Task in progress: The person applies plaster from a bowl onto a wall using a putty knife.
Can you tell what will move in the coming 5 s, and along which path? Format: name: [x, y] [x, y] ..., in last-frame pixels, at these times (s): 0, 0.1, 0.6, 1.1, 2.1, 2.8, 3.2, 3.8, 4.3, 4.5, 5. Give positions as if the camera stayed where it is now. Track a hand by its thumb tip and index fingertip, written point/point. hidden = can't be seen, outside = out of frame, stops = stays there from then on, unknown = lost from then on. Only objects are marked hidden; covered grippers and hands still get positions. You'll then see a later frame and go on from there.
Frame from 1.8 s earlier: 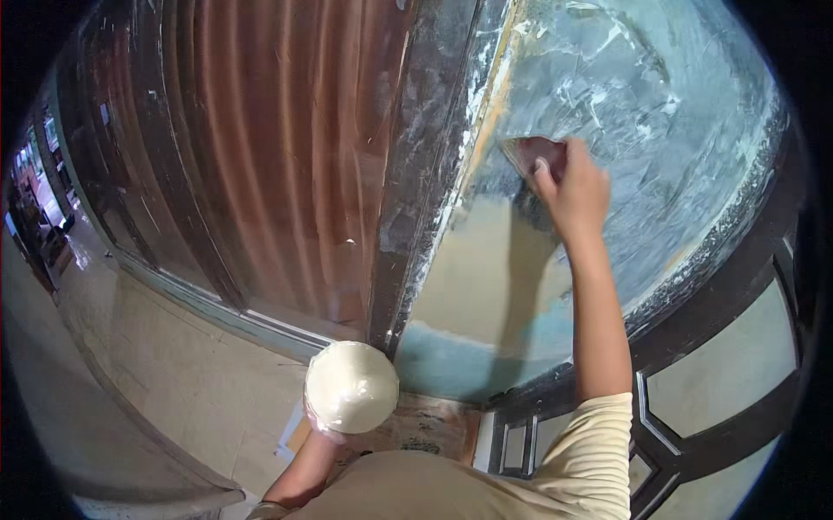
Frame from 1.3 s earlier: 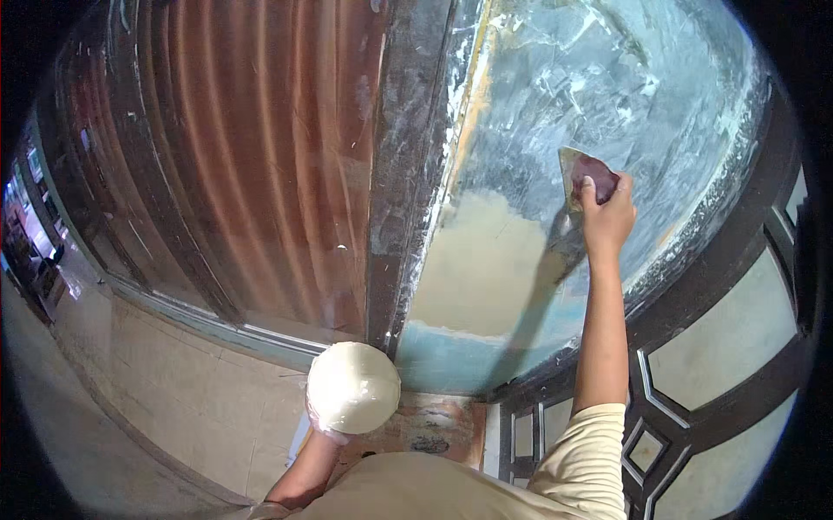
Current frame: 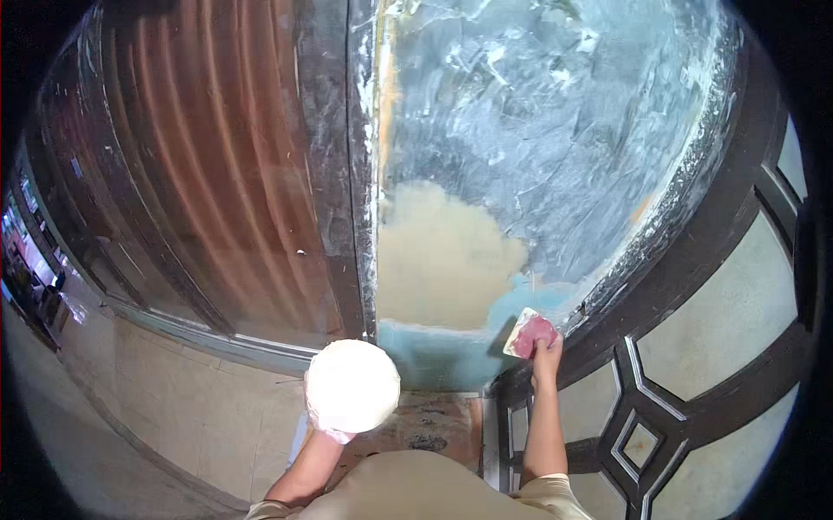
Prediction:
round bowl of plaster: [351, 386] [360, 385] [389, 370] [398, 355] [316, 316] [303, 330] [319, 340] [361, 364] [373, 370] [374, 373] [368, 367]
red putty knife: [530, 334] [521, 336] [507, 330] [501, 305] [394, 266] [362, 260] [353, 239] [340, 254] [347, 267] [339, 284] [362, 348]
left hand: [321, 376]/[347, 357] [328, 375]/[353, 356] [327, 365]/[385, 331] [320, 356]/[397, 308] [239, 322]/[298, 266] [231, 335]/[291, 278] [242, 339]/[313, 286] [287, 335]/[360, 301] [304, 338]/[375, 308] [307, 336]/[372, 310] [302, 342]/[369, 310]
right hand: [536, 336]/[541, 329] [526, 338]/[532, 330] [512, 329]/[516, 321] [517, 311]/[523, 298] [424, 297]/[409, 261] [387, 288]/[381, 267] [379, 278]/[382, 277] [368, 293]/[371, 301] [376, 312]/[384, 313] [369, 326]/[376, 326] [371, 342]/[367, 320]

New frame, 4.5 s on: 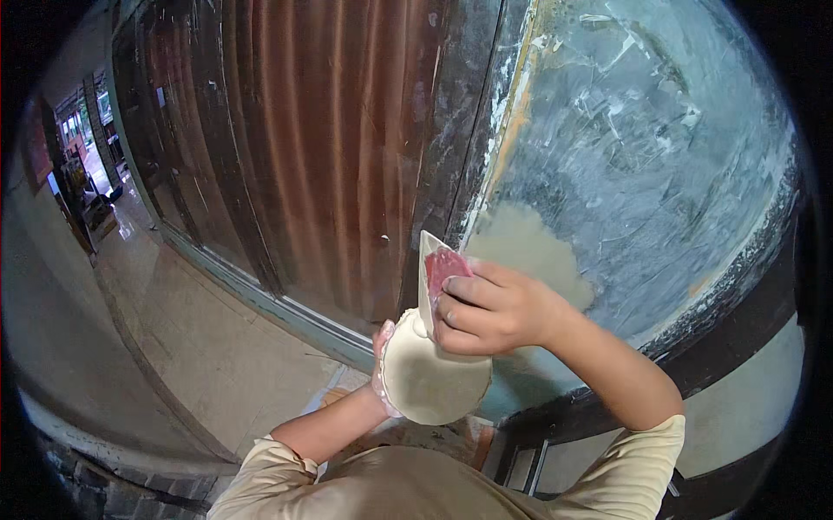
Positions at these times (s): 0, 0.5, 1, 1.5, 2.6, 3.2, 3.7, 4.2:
round bowl of plaster: [435, 368] [430, 361] [426, 362] [427, 361] [411, 353] [412, 359] [422, 367] [418, 360]
red putty knife: [440, 276] [447, 338] [445, 306] [423, 322] [444, 341] [432, 320] [421, 322] [429, 318]
left hand: [383, 315]/[450, 310] [375, 320]/[447, 309] [365, 318]/[443, 307] [361, 314]/[445, 307] [350, 313]/[430, 296] [356, 328]/[435, 305] [375, 335]/[442, 303] [352, 322]/[438, 303]
right hand: [455, 321]/[463, 323] [455, 336]/[461, 314] [444, 311]/[454, 272] [428, 319]/[432, 278] [448, 343]/[443, 304] [447, 323]/[437, 291] [438, 322]/[432, 292] [453, 310]/[449, 278]

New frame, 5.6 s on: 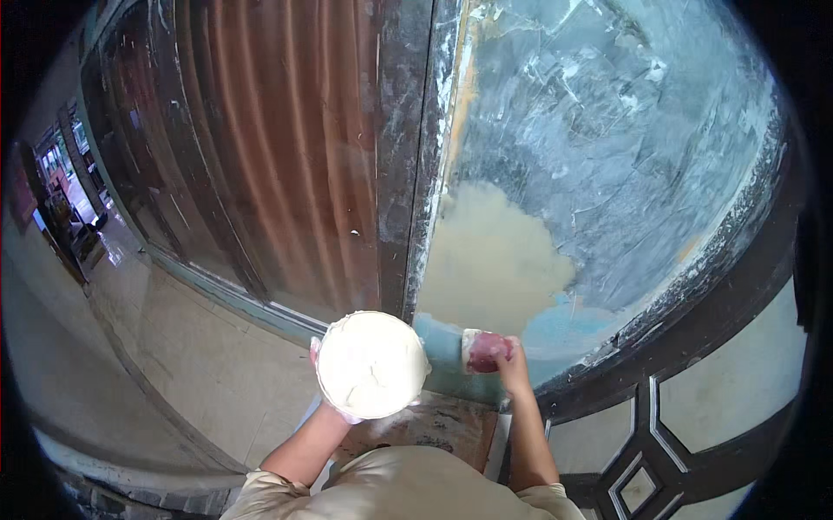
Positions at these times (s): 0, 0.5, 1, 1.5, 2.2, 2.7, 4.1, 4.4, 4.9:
round bowl of plaster: [372, 364] [374, 372] [377, 373] [390, 373] [382, 370] [361, 369] [323, 365] stops
red putty knife: [485, 351] [493, 347] [543, 319] [526, 344] [503, 355] [474, 274] [487, 164] [480, 217] [479, 194]
left hand: [309, 337]/[383, 320] [310, 344]/[396, 331] [307, 346]/[396, 333] [321, 343]/[411, 332] [322, 342]/[403, 332] [302, 342]/[373, 329] [271, 337]/[334, 330] stops
right hand: [494, 346]/[502, 338] [505, 350]/[510, 345] [551, 314]/[558, 322] [537, 346]/[534, 343] [510, 354]/[507, 353] [486, 278]/[499, 261] [503, 184]/[507, 172] [501, 218]/[499, 209] [505, 197]/[505, 187]

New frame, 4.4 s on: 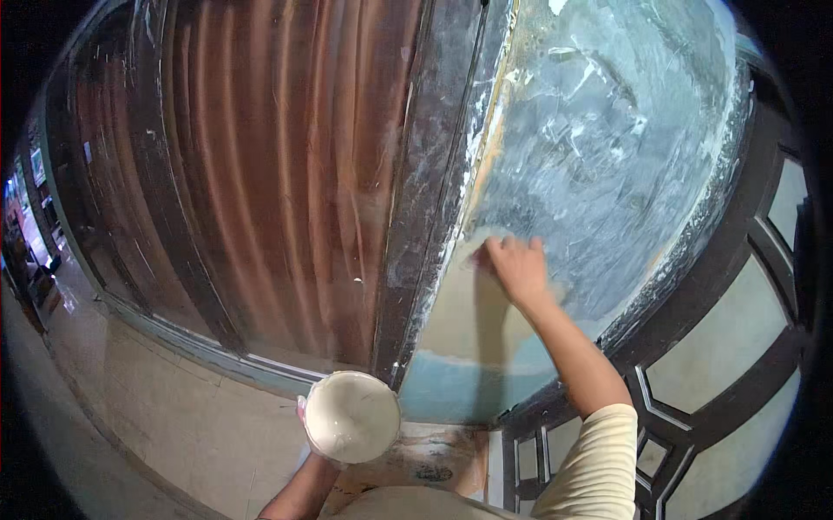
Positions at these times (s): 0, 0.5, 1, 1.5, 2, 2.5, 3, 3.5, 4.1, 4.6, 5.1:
round bowl of plaster: [353, 416] [350, 418] [352, 418] [356, 415] [352, 416] [349, 421] [349, 419] [357, 417] [401, 413] [430, 413] [461, 408]
red putty knife: [480, 256] [480, 235] [472, 280] [457, 285] [514, 231] [445, 364] [453, 345] [454, 347] [458, 345] [490, 350] [521, 367]
left hand: [292, 398]/[349, 379] [290, 398]/[349, 380] [295, 398]/[349, 380] [297, 395]/[362, 379] [293, 398]/[353, 380] [299, 399]/[347, 384] [296, 396]/[353, 382] [300, 395]/[354, 379] [339, 395]/[404, 376] [380, 396]/[425, 378] [415, 395]/[456, 375]
right hand: [500, 255]/[497, 247] [504, 236]/[503, 228] [496, 278]/[492, 266] [479, 271]/[475, 262] [521, 236]/[525, 235] [459, 365]/[461, 358] [466, 347]/[468, 341] [463, 351]/[467, 350] [465, 350]/[469, 350] [502, 353]/[507, 350] [529, 365]/[532, 366]

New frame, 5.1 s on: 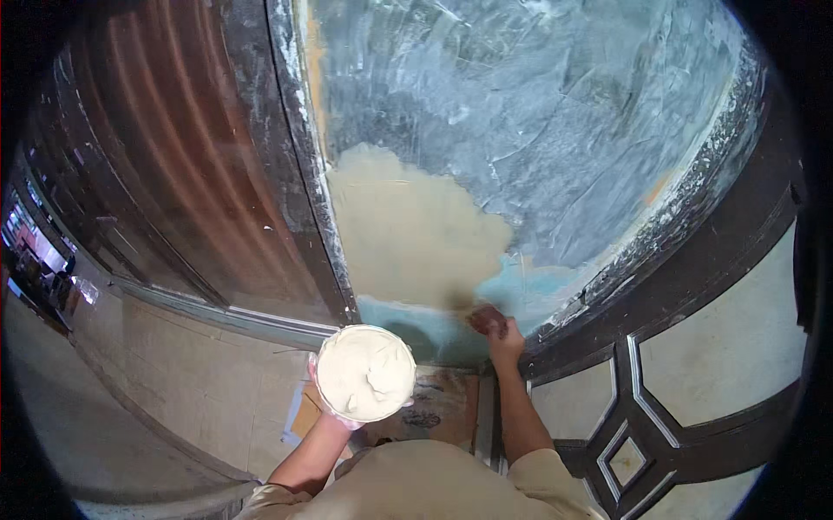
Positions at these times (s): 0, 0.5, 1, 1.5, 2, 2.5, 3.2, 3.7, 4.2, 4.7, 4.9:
round bowl of plaster: [366, 373] [383, 374] [384, 377] [369, 378] [366, 375] [357, 365] [333, 366] [306, 372] [287, 369] [263, 377] [263, 374]
red putty knife: [485, 318] [508, 310] [499, 269] [470, 294] [457, 329] [441, 299] [421, 290] [458, 195] [487, 163] [495, 181] [499, 141]
left hand: [305, 356]/[368, 332] [321, 359]/[384, 333] [324, 359]/[384, 335] [306, 357]/[379, 335] [299, 353]/[376, 328] [286, 350]/[367, 316] [255, 361]/[328, 314] [238, 365]/[300, 325] [229, 356]/[279, 323] [208, 365]/[256, 330] [208, 359]/[255, 327]
right hand: [494, 318]/[501, 318] [512, 309]/[516, 310] [506, 275]/[512, 275] [476, 296]/[485, 299] [466, 327]/[471, 324] [451, 324]/[464, 302] [432, 323]/[439, 301] [468, 187]/[495, 166] [492, 149]/[528, 139] [515, 190]/[517, 185] [504, 156]/[506, 149]

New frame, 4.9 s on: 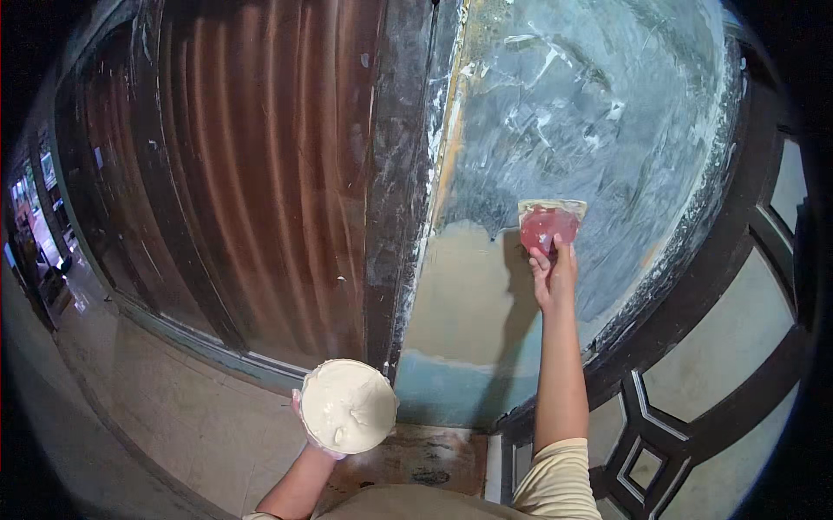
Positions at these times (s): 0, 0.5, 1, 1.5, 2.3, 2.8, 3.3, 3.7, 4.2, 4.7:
round bowl of plaster: [348, 406] [334, 400] [326, 398] [314, 401] [319, 401] [325, 396] [330, 396] [331, 395] [336, 397] [327, 402]
red putty knife: [551, 225] [476, 327] [467, 324] [458, 282] [435, 345] [444, 280] [449, 292] [466, 280] [466, 261] [495, 223]
left hand: [289, 388]/[342, 362] [279, 381]/[327, 357] [268, 377]/[322, 357] [261, 380]/[309, 359] [259, 382]/[314, 360] [266, 376]/[322, 357] [274, 375]/[330, 356] [278, 376]/[327, 355] [282, 378]/[336, 359] [271, 387]/[326, 365]
right hand: [556, 236]/[553, 231] [486, 327]/[485, 321] [476, 326]/[474, 321] [466, 291]/[471, 287] [441, 346]/[450, 341] [457, 290]/[465, 283] [468, 292]/[466, 284] [493, 276]/[492, 262] [486, 272]/[485, 255] [501, 234]/[508, 215]

